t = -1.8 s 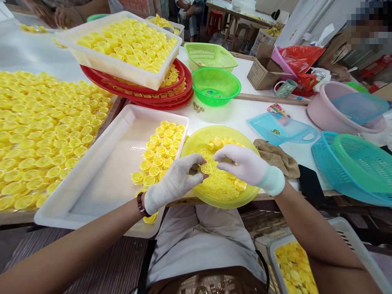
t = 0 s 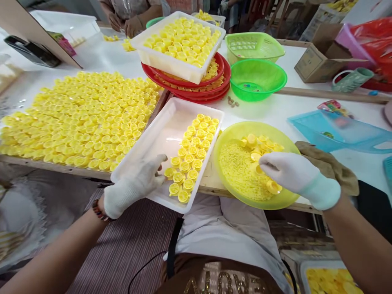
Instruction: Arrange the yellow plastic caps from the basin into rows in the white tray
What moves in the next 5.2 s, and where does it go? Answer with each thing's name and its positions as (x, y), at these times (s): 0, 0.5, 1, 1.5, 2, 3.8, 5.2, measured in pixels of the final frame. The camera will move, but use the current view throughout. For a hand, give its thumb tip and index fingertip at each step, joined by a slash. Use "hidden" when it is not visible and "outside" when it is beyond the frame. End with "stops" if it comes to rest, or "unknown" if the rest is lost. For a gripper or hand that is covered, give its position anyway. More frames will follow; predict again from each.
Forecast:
yellow plastic cap: hidden (232, 160) (234, 164) (240, 162) (242, 162) (163, 182) (161, 185)
left hand: (166, 172)/(170, 163) (233, 164)/(233, 155) (236, 169)/(236, 159) (237, 168)/(244, 151) (241, 169)/(247, 155) (161, 186)/(160, 180) (174, 170)/(175, 170)
right hand: (262, 164)/(263, 170) (243, 155)/(238, 162) (250, 180)/(243, 180) (256, 161)/(250, 157) (255, 161)/(246, 158) unknown

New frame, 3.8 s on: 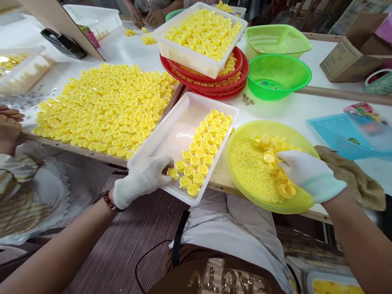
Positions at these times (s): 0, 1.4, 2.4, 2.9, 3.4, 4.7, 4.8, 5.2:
yellow plastic cap: hidden hidden (249, 171) (256, 155) (254, 154) (245, 140) (251, 145) (228, 124)
left hand: (171, 177)/(171, 171) (186, 162)/(187, 163) (249, 175)/(249, 164) (248, 162)/(254, 154) (251, 160)/(251, 150) (241, 143)/(241, 136) (248, 149)/(251, 141) (228, 128)/(227, 120)

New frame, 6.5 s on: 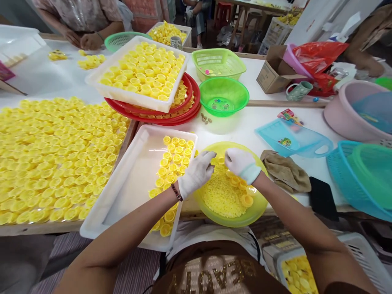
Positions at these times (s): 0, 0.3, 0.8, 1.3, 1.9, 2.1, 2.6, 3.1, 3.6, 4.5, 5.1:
yellow plastic cap: hidden hidden hidden (215, 179) (216, 180) (217, 180) (201, 168) (163, 147) stops
yellow plastic cap: hidden hidden hidden hidden hidden hidden hidden (230, 173) (230, 172) (211, 178) (219, 181)
left hand: (212, 166)/(218, 158) (213, 166)/(217, 162) (217, 167)/(219, 162) (215, 183)/(219, 180) (217, 184)/(218, 179) (216, 184)/(216, 178) (199, 172)/(197, 165) (170, 140)/(167, 134) (201, 170)/(205, 167) (212, 185)/(211, 174) (218, 187)/(219, 180)
right hand: (228, 157)/(228, 160) (228, 156)/(227, 162) (216, 200)/(216, 190) (223, 186)/(219, 187) (222, 179)/(220, 180) (226, 178)/(225, 178) (225, 185)/(223, 189) (235, 184)/(232, 178) (236, 180)/(232, 177) (219, 203)/(217, 202) (223, 181)/(219, 180)

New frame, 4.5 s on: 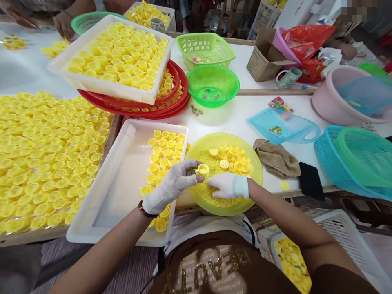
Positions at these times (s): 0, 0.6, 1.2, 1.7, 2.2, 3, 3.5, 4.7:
yellow plastic cap: (203, 170) (211, 173) (212, 172) (207, 172) (211, 174) (171, 163) (148, 151) (148, 152)
left hand: (204, 177)/(203, 166) (211, 179)/(211, 172) (213, 178)/(212, 168) (207, 178)/(206, 168) (208, 180)/(209, 170) (173, 166)/(171, 158) (145, 153)/(147, 150) (210, 174)/(212, 166)
right hand: (213, 195)/(211, 193) (215, 173)/(211, 172) (217, 169)/(212, 169) (218, 193)/(219, 193) (215, 176)/(211, 172) (225, 168)/(225, 167) (227, 165)/(222, 165) (212, 164)/(209, 169)

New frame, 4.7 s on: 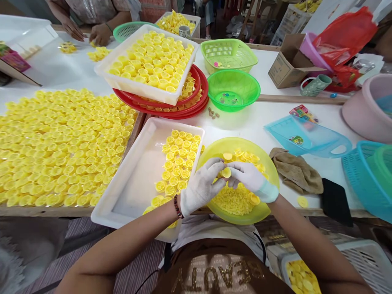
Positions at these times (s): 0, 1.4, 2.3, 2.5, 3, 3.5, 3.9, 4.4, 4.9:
yellow plastic cap: (225, 172) (218, 174) (160, 157) stops
left hand: (224, 177)/(228, 169) (218, 178)/(216, 169) (152, 159)/(158, 156) (155, 150)/(158, 151) (164, 146)/(165, 150) (164, 144)/(165, 147) (167, 145)/(166, 148) (161, 142)/(163, 145) (165, 146)/(166, 148)
right hand: (227, 168)/(223, 172) (235, 181)/(230, 186) (226, 184)/(220, 185) stops

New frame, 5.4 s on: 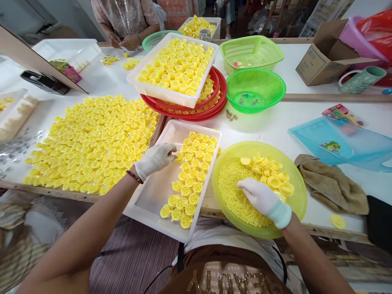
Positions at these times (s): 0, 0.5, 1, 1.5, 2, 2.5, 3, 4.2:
yellow plastic cap: hidden hidden hidden hidden hidden hidden (251, 178) (243, 183)
left hand: (175, 157)/(176, 154) (175, 161)/(175, 158) (172, 153)/(176, 154) (177, 162)/(178, 158) (213, 150)/(213, 146) (258, 162)/(255, 154) (255, 177)/(251, 175) (243, 184)/(243, 184)
right hand: (243, 188)/(235, 188) (243, 189)/(236, 189) (243, 189)/(236, 188) (242, 188)/(235, 188) (241, 177)/(240, 178) (245, 201)/(240, 198) (254, 181)/(249, 177) (247, 183)/(247, 178)

